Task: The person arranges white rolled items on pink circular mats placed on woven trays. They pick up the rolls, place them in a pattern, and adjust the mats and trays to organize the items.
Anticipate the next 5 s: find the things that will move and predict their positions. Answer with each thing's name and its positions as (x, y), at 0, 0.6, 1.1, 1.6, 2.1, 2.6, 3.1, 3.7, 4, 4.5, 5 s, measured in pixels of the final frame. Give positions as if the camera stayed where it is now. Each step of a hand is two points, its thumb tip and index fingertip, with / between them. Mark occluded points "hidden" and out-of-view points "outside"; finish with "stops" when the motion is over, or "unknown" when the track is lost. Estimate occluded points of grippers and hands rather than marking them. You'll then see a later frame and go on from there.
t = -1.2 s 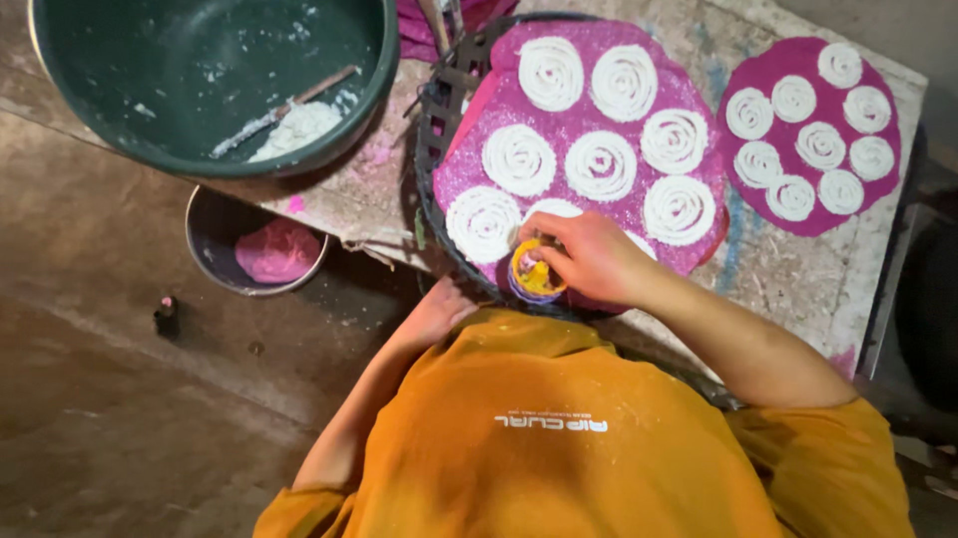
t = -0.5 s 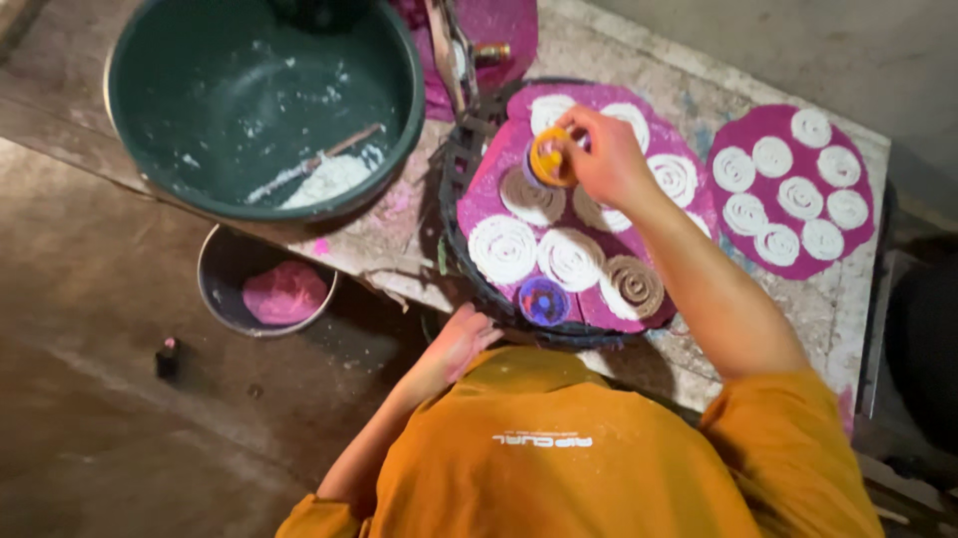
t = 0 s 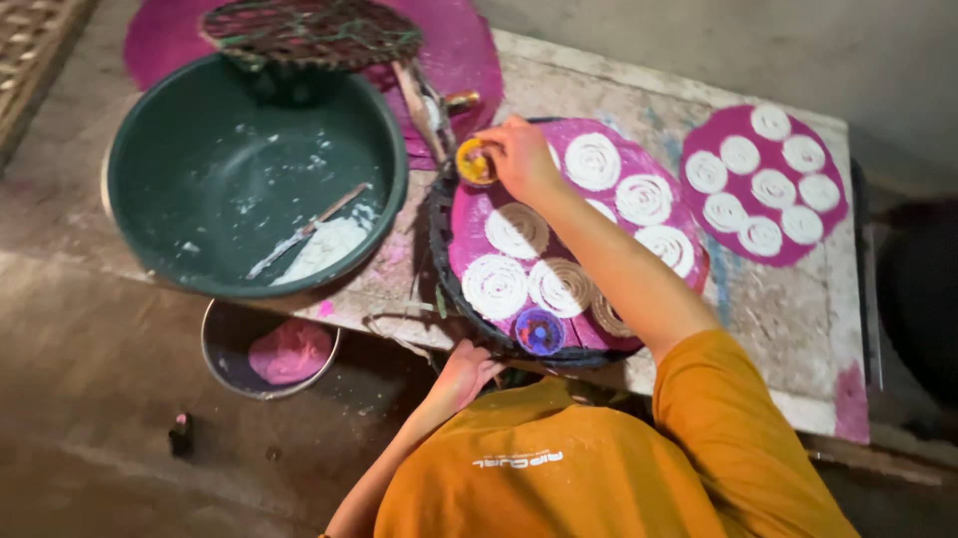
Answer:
small yellow plastic cup: (477, 161) (652, 142) (646, 150) (646, 150) (646, 150) (646, 150) (646, 150) (646, 150) (646, 150) (646, 150) hidden
small purple plastic cup: (508, 195) (492, 184) (492, 184) (451, 160) (451, 160) (451, 160) (451, 160) (451, 160) hidden hidden hidden
round dark woven tray with green string: (310, 31) (310, 31) (310, 31) (310, 31) (304, 26) (565, 166) (533, 234) (440, 222) stops
small pink mat with white rolls: (763, 184) (763, 184) (763, 184) (763, 184) (763, 184) (763, 184) (763, 184) (762, 186) (732, 189) (752, 163) (677, 138)
left hand: (489, 351)/(490, 339) (474, 351)/(476, 338) (394, 310)/(401, 295) (283, 173)/(291, 161) (284, 40)/(267, 24) (437, 193)/(423, 143) (432, 265)/(390, 237) (744, 128)/(733, 117) (697, 161)/(678, 142) (730, 88)/(713, 81) (554, 79)/(533, 79)
right hand: (486, 150)/(479, 142) (669, 132)/(669, 122) (516, 166)/(508, 147) (463, 142)/(461, 129) (672, 217)/(674, 192) (736, 218)/(756, 165) (679, 264)/(710, 221) (821, 211)/(845, 211) (826, 215)/(843, 207) (868, 184)/(865, 179) (834, 74)/(829, 83)

